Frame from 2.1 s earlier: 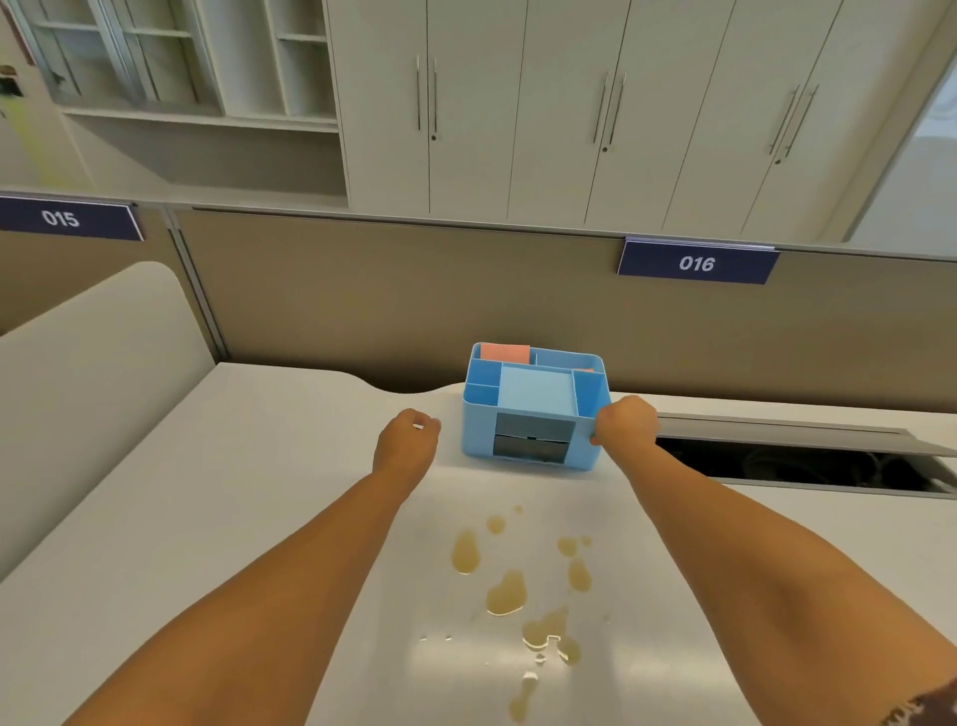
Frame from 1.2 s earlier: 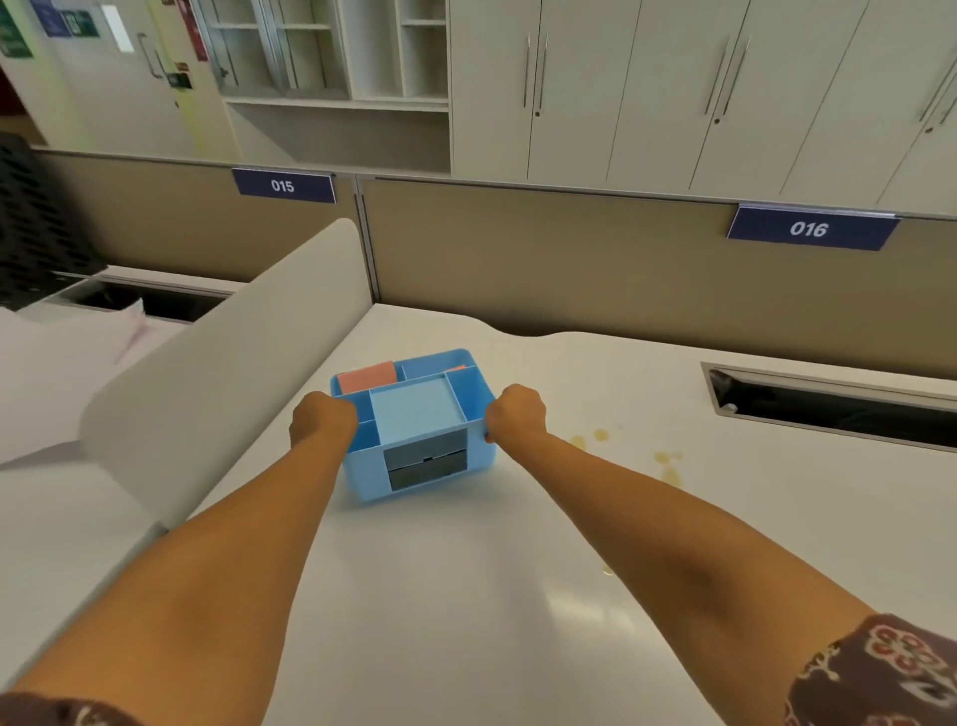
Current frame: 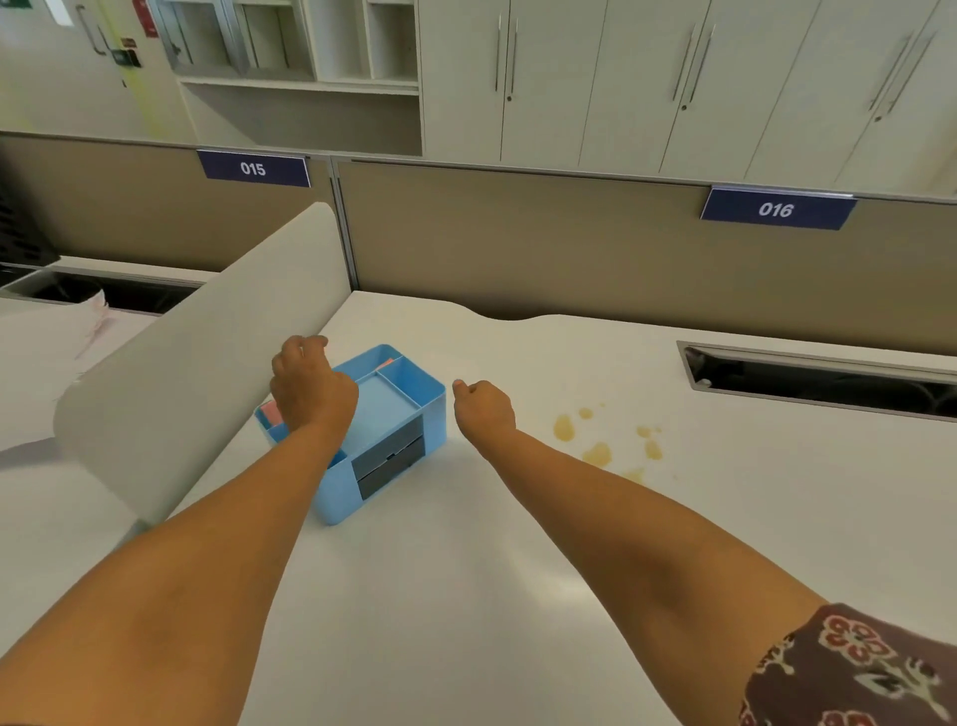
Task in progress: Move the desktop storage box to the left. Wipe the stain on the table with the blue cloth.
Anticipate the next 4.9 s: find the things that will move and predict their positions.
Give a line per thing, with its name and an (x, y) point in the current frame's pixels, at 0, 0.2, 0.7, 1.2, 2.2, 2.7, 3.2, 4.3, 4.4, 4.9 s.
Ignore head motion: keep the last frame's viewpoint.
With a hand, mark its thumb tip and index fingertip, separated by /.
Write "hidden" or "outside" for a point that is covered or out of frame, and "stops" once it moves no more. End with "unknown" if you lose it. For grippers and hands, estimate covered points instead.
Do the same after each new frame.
dark blue cloth: hidden outside outside outside outside outside outside (637, 514) (638, 513) (645, 501)
left hand: (325, 374)/(316, 343) (418, 348)/(421, 319) (575, 385)/(578, 366) (810, 443)/(803, 422) outside outside (825, 456)/(820, 437) (508, 487)/(495, 453) (509, 486)/(496, 450) (499, 471)/(485, 437)
right hand: (463, 380)/(463, 404) (521, 375)/(524, 402) (759, 407)/(741, 419) (945, 452)/(939, 450) outside outside outside (649, 475)/(670, 455) (629, 470)/(676, 449) (576, 474)/(636, 440)

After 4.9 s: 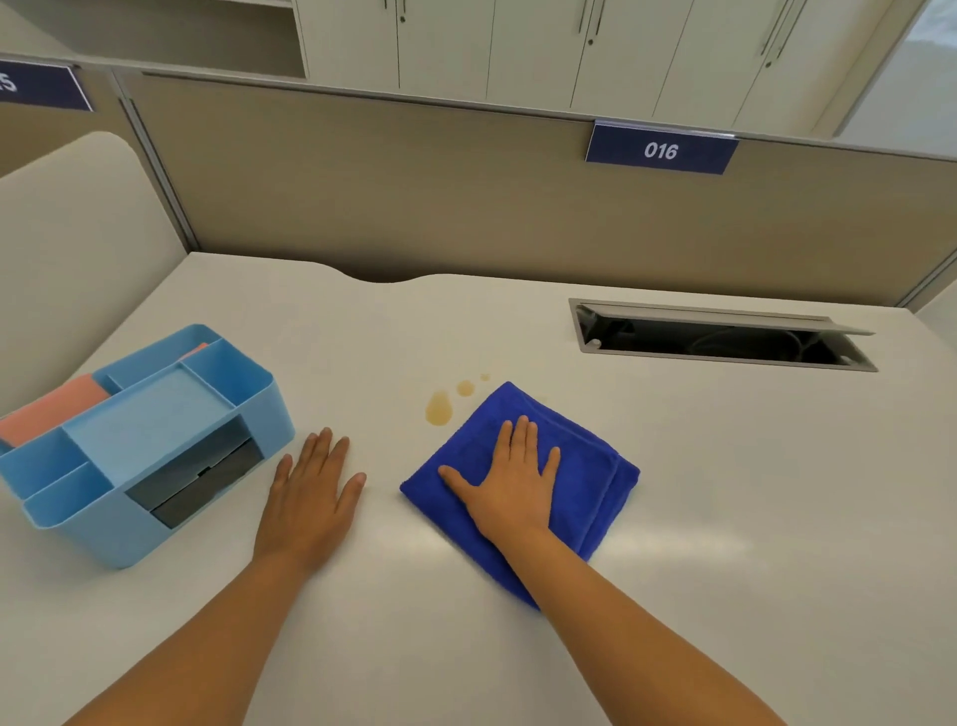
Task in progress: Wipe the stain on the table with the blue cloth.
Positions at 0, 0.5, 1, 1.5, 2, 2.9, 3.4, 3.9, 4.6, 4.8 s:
dark blue cloth: (520, 486) (535, 438) (555, 422) (544, 441) (505, 457) (513, 458) (481, 501) (472, 434) (526, 450) (479, 518)
right hand: (446, 463)/(516, 416) (478, 425)/(504, 385) (503, 410)/(526, 374) (494, 431)/(505, 391) (459, 473)/(446, 422) (459, 442)/(462, 401) (427, 485)/(430, 435) (418, 412)/(437, 374) (471, 419)/(488, 382) (417, 506)/(413, 450)

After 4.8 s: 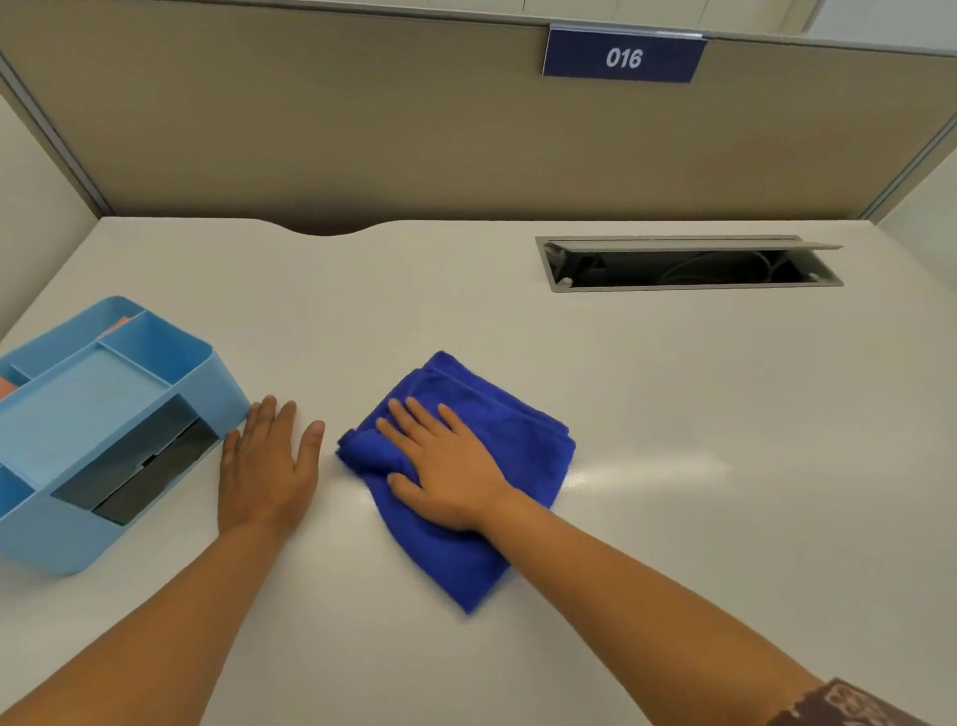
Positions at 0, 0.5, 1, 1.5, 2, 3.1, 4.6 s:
dark blue cloth: (458, 473) (485, 479) (458, 505) (495, 417) (669, 424) (606, 515) (624, 392)
right hand: (393, 467)/(382, 410) (476, 434)/(534, 414) (426, 490)/(421, 428) (450, 404)/(487, 351) (630, 402)/(669, 371) (533, 500)/(592, 426) (572, 366)/(617, 343)

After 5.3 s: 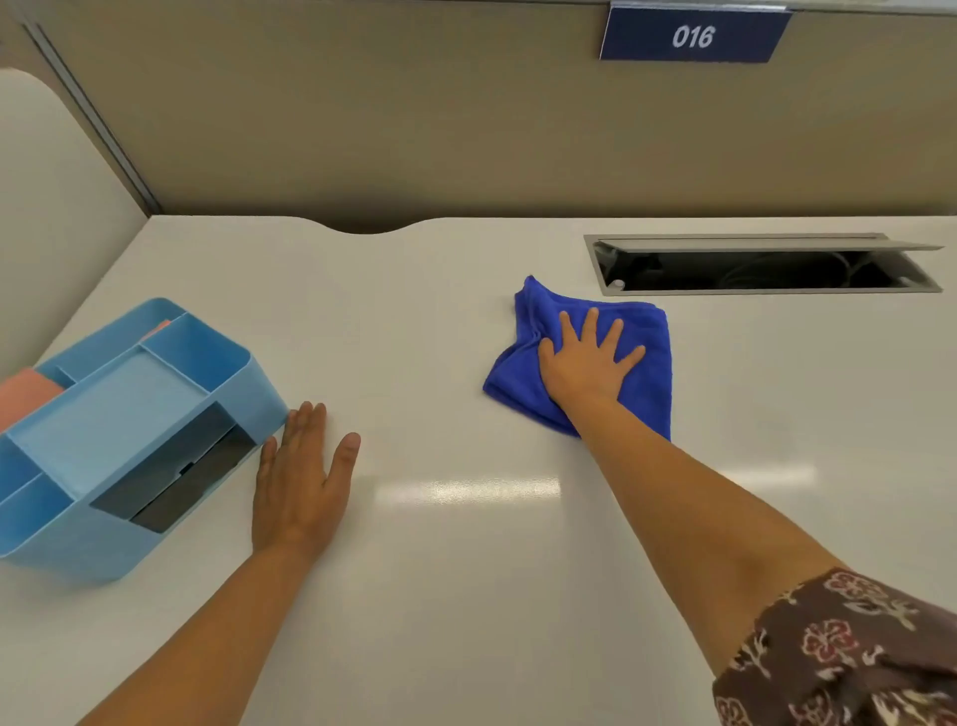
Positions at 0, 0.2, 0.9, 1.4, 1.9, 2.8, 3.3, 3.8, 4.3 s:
dark blue cloth: (588, 359) (529, 336) (437, 430) (582, 532) (562, 403) (582, 434) (629, 480) (466, 506) (626, 526)
left hand: (346, 434)/(316, 397) (352, 432)/(313, 394) (338, 434)/(294, 394) (341, 436)/(301, 399) (360, 438)/(308, 397) (353, 440)/(333, 421) stops
right hand: (546, 339)/(568, 311) (492, 321)/(504, 290) (390, 433)/(378, 391) (527, 527)/(505, 469) (507, 387)/(524, 347) (530, 410)/(550, 368) (568, 460)/(574, 410) (414, 491)/(420, 432) (564, 504)/(569, 435)

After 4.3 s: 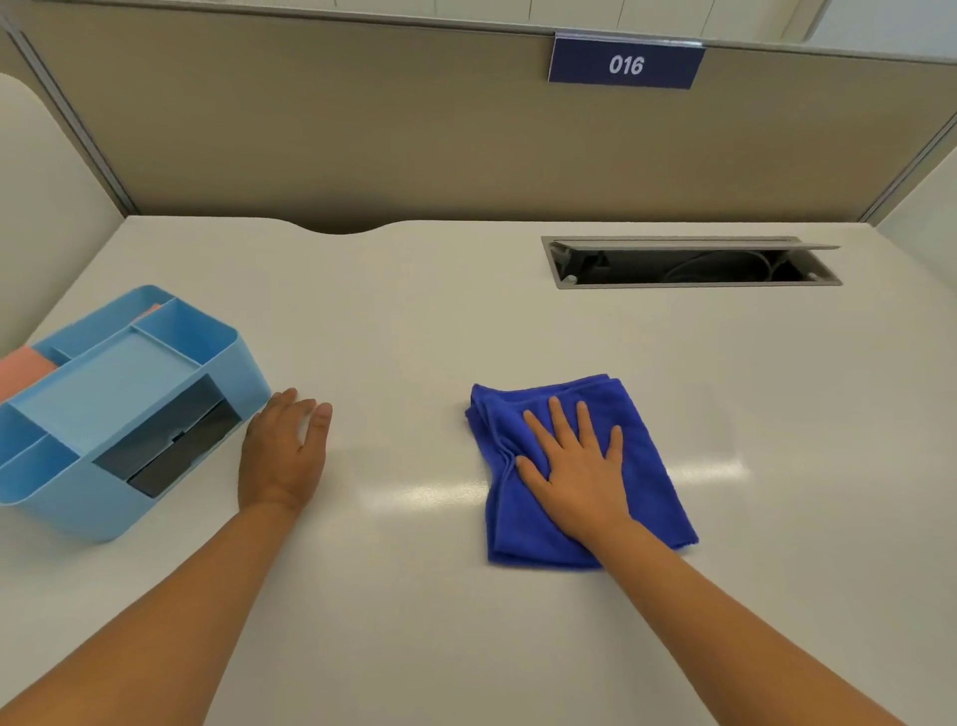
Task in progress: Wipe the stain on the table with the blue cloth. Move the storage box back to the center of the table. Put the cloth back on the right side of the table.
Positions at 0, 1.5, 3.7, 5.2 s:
light blue desktop storage box: (118, 412) (118, 408) (491, 227) (499, 234)
dark blue cloth: (574, 472) (574, 419) (574, 419) (580, 479)
left hand: (320, 406)/(310, 399) (30, 465)/(31, 455) (424, 206)/(416, 225) (527, 446)/(512, 430)
right hand: (522, 457)/(529, 405) (245, 342)/(249, 345) (558, 211)/(565, 240) (637, 444)/(649, 452)

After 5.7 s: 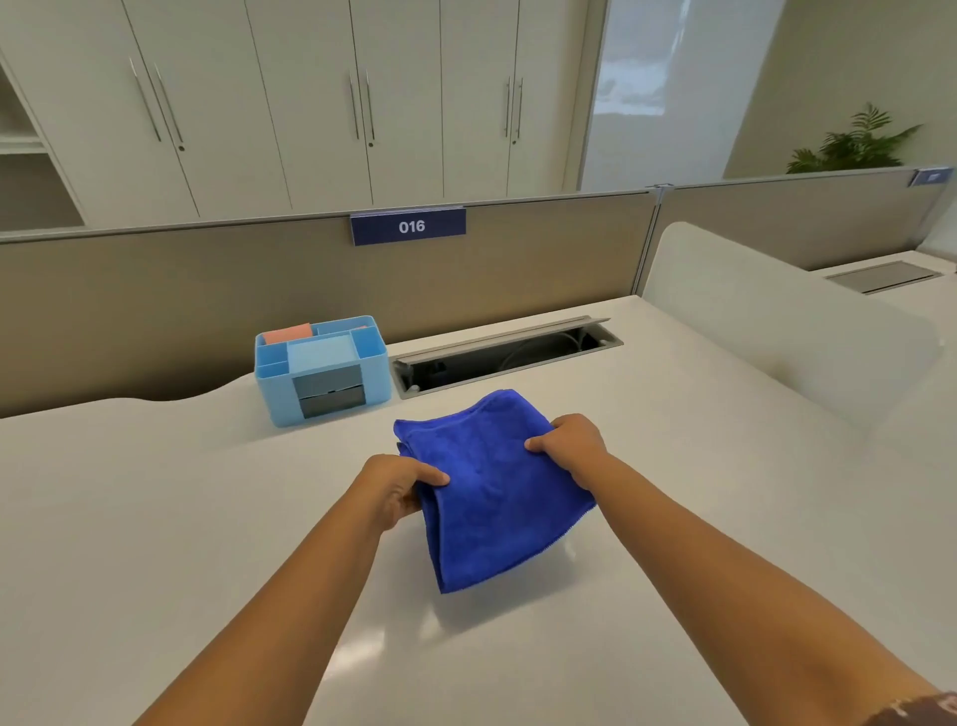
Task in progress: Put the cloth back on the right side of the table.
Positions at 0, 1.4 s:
dark blue cloth: (490, 484) (661, 359)
left hand: (455, 483)/(433, 466) (643, 340)/(634, 343)
right hand: (527, 441)/(537, 444) (703, 330)/(702, 326)

